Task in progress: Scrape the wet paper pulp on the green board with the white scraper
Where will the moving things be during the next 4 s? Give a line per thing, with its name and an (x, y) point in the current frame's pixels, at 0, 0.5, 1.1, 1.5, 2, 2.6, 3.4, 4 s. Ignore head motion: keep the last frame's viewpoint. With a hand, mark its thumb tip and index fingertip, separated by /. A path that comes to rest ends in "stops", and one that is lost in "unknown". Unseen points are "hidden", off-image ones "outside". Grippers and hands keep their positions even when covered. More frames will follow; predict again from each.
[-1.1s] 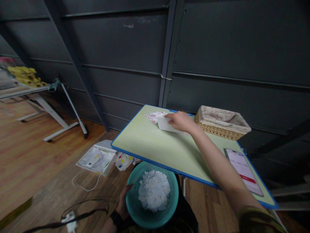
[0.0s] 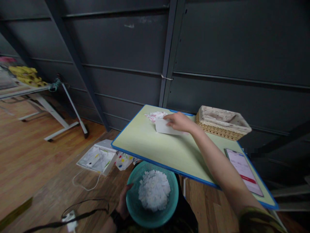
white scraper: (166, 127) (167, 129) (166, 135) (168, 135) (169, 132) (168, 127) (162, 132) (162, 135)
left hand: (135, 186)/(138, 181) (135, 185)/(138, 180) (135, 185)/(139, 182) (133, 180)/(136, 181) (130, 178)/(134, 176) (129, 178)/(134, 177) (130, 179)/(132, 183) (129, 181)/(128, 186)
right hand: (169, 124)/(163, 119) (169, 126)/(164, 122) (169, 131)/(163, 128) (170, 131)/(165, 127) (171, 129)/(166, 126) (171, 124)/(166, 120) (171, 138)/(166, 130) (174, 146)/(164, 136)

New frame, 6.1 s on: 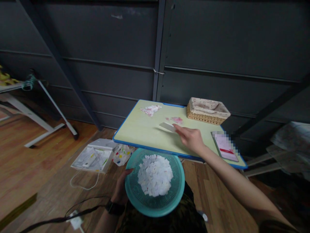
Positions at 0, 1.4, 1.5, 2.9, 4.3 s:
white scraper: (168, 127) (179, 134) (181, 133) (161, 115) (160, 128)
right hand: (179, 133)/(172, 127) (186, 129)/(181, 127) (188, 126)/(184, 125) (164, 109)/(162, 112) (158, 121)/(155, 122)

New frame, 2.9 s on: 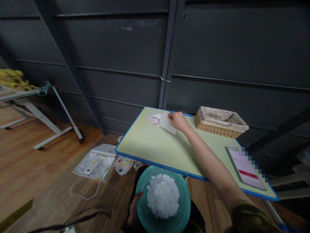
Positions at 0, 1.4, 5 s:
white scraper: (168, 124) (167, 139) (164, 126)
teal plastic colander of paper pulp: (163, 199) (157, 197) hidden
left hand: (145, 192)/(148, 188) (134, 183)/(137, 184) unknown
right hand: (171, 118)/(169, 121) (164, 132)/(161, 132) (164, 120)/(162, 120)

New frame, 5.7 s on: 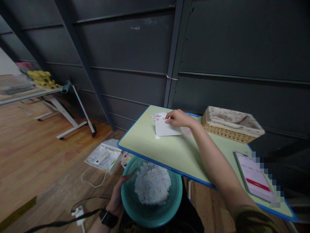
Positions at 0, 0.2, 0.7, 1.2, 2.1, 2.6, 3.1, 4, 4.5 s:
white scraper: (168, 129) (167, 133) (166, 138) (169, 138) (173, 120) (171, 121) (166, 121) (167, 122) (159, 123)
right hand: (168, 122)/(166, 122) (167, 125)/(165, 125) (168, 132)/(167, 132) (171, 135)/(171, 132) (177, 116)/(175, 116) (176, 118)/(174, 118) (172, 120)/(170, 121) (174, 119)/(172, 120) (167, 125)/(164, 124)

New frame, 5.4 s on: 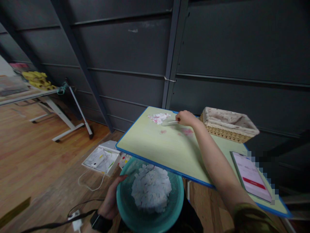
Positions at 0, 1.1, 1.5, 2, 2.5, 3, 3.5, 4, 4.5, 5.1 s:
white scraper: (172, 122) (181, 130) (191, 127) (196, 128) (193, 125) (171, 121) (165, 126) (163, 119) (169, 118) (167, 119)
right hand: (181, 121)/(177, 123) (184, 129)/(177, 122) (194, 126)/(187, 118) (200, 126)/(191, 119) (195, 123)/(188, 115) (175, 117)/(172, 111) (169, 124)/(165, 118) (167, 121)/(168, 118) (173, 119)/(169, 113) (173, 119)/(169, 112)

